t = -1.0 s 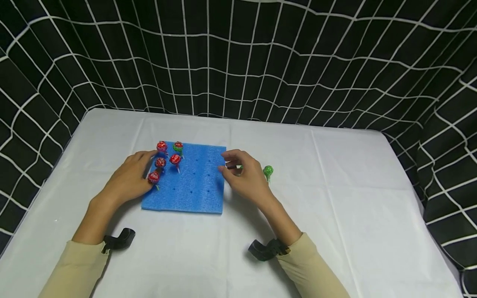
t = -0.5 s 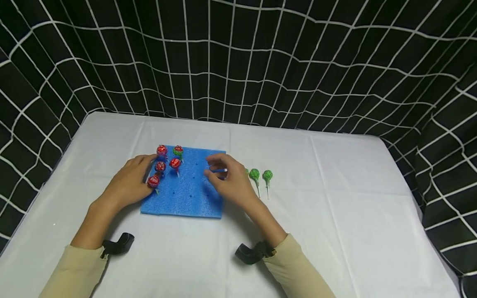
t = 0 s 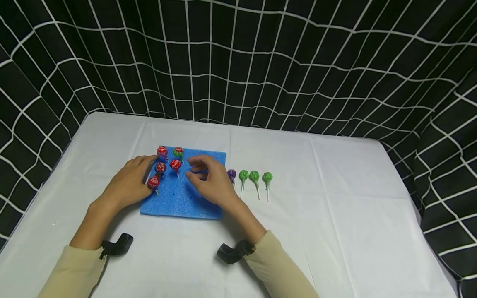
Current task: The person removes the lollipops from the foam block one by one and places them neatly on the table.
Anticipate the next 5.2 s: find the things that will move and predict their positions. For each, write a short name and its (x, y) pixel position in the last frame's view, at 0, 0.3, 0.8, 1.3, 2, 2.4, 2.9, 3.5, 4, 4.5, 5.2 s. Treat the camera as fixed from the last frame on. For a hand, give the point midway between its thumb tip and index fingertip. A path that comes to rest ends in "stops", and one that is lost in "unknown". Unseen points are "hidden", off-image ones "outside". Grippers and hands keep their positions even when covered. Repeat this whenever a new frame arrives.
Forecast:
red lollipop with white stick: (176, 165) (176, 165) (175, 165) (175, 165) (175, 163) (177, 160) (189, 161) (221, 165) (243, 169) (261, 170) (278, 172)
right hand: (203, 166) (198, 162) (193, 165) (192, 166) (192, 163) (193, 160) (205, 163) (233, 167) (253, 170) (269, 171) (286, 172)

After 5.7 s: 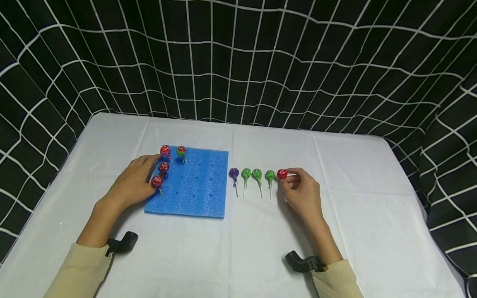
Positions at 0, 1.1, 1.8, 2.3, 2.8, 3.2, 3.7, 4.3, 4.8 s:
right hand: (290, 174) (293, 175) (293, 171) (266, 167) (224, 176) (208, 179) (190, 181) (177, 180) (174, 181)

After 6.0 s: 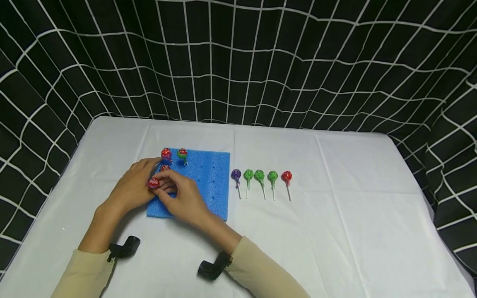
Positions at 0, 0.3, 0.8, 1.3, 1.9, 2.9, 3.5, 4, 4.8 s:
dark pink lollipop with yellow stick: (153, 184) (153, 183) (163, 181) (192, 175) (218, 176) (263, 166) (284, 164) (297, 170) (302, 175)
right hand: (173, 183) (173, 182) (183, 179) (208, 175) (233, 175) (271, 167) (291, 165) (304, 170) (309, 176)

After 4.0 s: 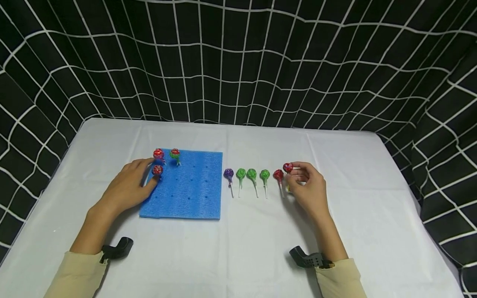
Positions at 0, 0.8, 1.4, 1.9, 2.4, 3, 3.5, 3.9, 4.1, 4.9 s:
right hand: (295, 168) (300, 174) (299, 174) (302, 170) (293, 161) (263, 163) (241, 161) (219, 162) (212, 163) (186, 169)

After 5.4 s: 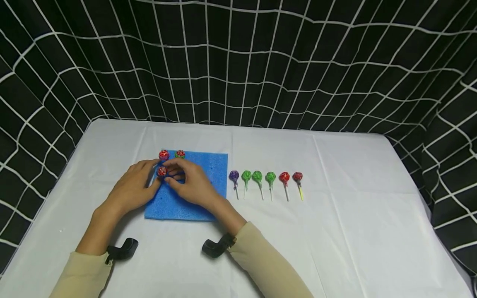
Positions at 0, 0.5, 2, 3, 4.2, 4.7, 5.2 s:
purple lollipop with red top: (162, 171) (161, 171) (162, 169) (196, 168) (249, 167) (268, 166) (289, 164)
right hand: (183, 170) (181, 169) (182, 169) (212, 169) (258, 170) (276, 168) (295, 166)

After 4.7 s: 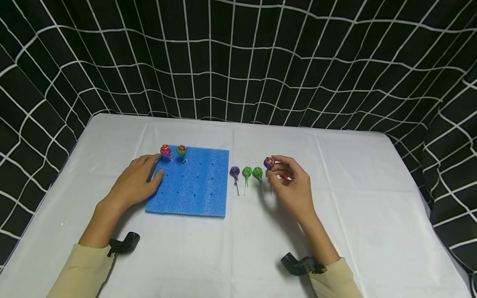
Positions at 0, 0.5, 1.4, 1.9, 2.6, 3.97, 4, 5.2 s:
purple lollipop with red top: (269, 163) (290, 161) (307, 166) (311, 171) stops
right hand: (277, 165) (296, 163) (313, 168) (317, 172) (319, 173) (307, 159) (306, 159) (239, 157)

